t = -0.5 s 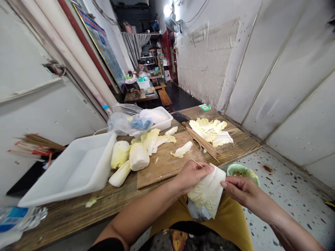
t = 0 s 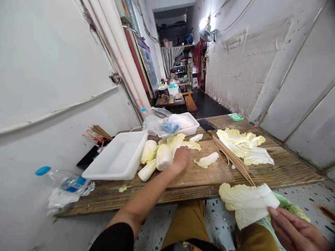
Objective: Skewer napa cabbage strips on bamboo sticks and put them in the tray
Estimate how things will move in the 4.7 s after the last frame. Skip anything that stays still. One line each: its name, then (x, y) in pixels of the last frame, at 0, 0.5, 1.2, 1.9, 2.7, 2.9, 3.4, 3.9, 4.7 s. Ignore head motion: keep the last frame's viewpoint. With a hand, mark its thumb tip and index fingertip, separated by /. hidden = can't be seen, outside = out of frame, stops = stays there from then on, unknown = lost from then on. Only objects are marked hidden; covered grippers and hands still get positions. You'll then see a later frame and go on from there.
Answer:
bamboo skewer with cabbage strips: hidden hidden (237, 215) (245, 217) (246, 220) (247, 220) (248, 222) (248, 223) (247, 226)
tapered white cabbage strip: (187, 145) (188, 142) (212, 178) (212, 169) (220, 184) (219, 184) stops
left hand: (191, 156)/(192, 155) (188, 142)/(188, 141) (209, 176)/(209, 172) (211, 161)/(210, 162) (223, 177)/(221, 176) (221, 175)/(220, 175) (222, 178)/(222, 179) (222, 178)/(223, 179) (227, 184)/(225, 187)

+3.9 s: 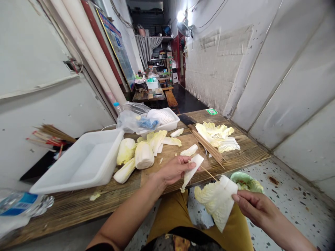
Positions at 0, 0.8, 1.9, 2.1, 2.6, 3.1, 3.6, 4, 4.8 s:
bamboo skewer with cabbage strips: (219, 199) (219, 201) (217, 201) (218, 199) (221, 204) (213, 200) (212, 177) (211, 172) (215, 169)
tapered white cabbage strip: (192, 171) (193, 172) (194, 175) (197, 172) (196, 179) (202, 188) hidden hidden hidden
left hand: (198, 165)/(199, 167) (202, 170)/(201, 173) (204, 172)/(203, 173) (204, 167)/(203, 169) (208, 174)/(202, 177) (214, 181)/(211, 181) (204, 182)/(204, 178) (199, 169)/(201, 168) (167, 143)/(169, 143)
right hand: (232, 196)/(238, 213) (231, 196)/(245, 212) (231, 196)/(239, 212) (231, 196)/(240, 212) (231, 205)/(233, 215) (228, 196)/(231, 212) (228, 177)/(235, 192) (226, 177)/(226, 180) (224, 177)/(222, 181)

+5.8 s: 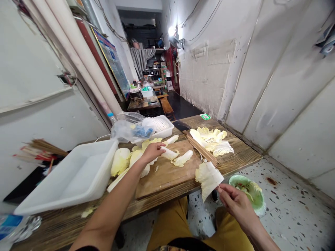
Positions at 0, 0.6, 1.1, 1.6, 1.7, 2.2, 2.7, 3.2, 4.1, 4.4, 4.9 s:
bamboo skewer with cabbage strips: (209, 178) (206, 181) (201, 189) (203, 199) (203, 199) (204, 201) (205, 202) (206, 202) (203, 204) stops
cabbage strip with yellow frilly tip: (170, 153) (166, 146) (171, 186) (169, 182) (169, 182) (170, 181) (171, 181) (170, 181) (177, 185) (181, 185) (178, 181)
left hand: (167, 151)/(167, 146) (159, 142)/(158, 137) (184, 167)/(183, 166) (182, 166)/(180, 166) (182, 165)/(181, 166) (183, 167)/(184, 166) (184, 168)/(184, 167) (184, 169)/(184, 168) (182, 170)/(184, 171) stops
right hand: (217, 187)/(213, 191) (215, 189)/(210, 195) (214, 195)/(207, 197) (216, 203)/(212, 212) (216, 202)/(212, 212) (216, 205)/(210, 213) (217, 205)/(211, 213) (218, 207)/(212, 213) (217, 203)/(212, 217) (219, 205)/(213, 220) (219, 202)/(213, 217)

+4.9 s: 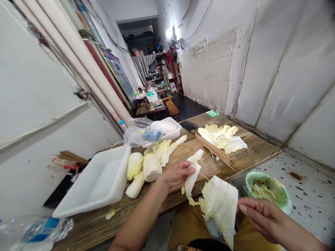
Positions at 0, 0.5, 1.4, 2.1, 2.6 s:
left hand: (195, 171)/(197, 172) (196, 171)/(197, 172) (198, 173)/(200, 173) (203, 177)/(203, 174) (203, 178)/(204, 175)
right hand: (237, 202)/(232, 218) (237, 206)/(234, 221) (239, 206)/(235, 216) (237, 205)/(231, 214) (236, 203)/(226, 209)

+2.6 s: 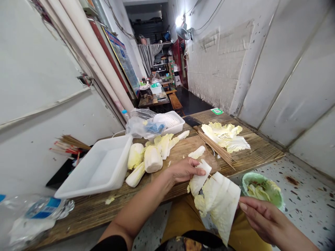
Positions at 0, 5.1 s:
bamboo skewer with cabbage strips: (221, 202) (98, 152)
left hand: (206, 175)/(207, 172) (86, 158)/(90, 156)

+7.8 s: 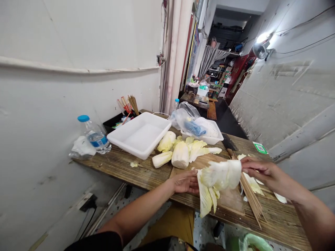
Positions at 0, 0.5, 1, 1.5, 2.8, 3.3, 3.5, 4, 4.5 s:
bamboo skewer with cabbage strips: (222, 174) (231, 147) (207, 164) (191, 148) hidden (154, 129) stops
bamboo skewer with long cabbage strips: (207, 194) (213, 180) (194, 168) (182, 152) hidden (151, 134) stops
bare bamboo stick: hidden hidden hidden hidden hidden hidden hidden (255, 199) (258, 215)
left hand: (197, 173)/(202, 176) (203, 186)/(203, 171) (198, 175)/(198, 160) (185, 158)/(185, 146) unknown
right hand: (244, 170)/(241, 172) (243, 161)/(239, 162) (212, 175)/(209, 179) (201, 165)/(198, 170) (230, 199)/(226, 211) (252, 196)/(254, 196) unknown

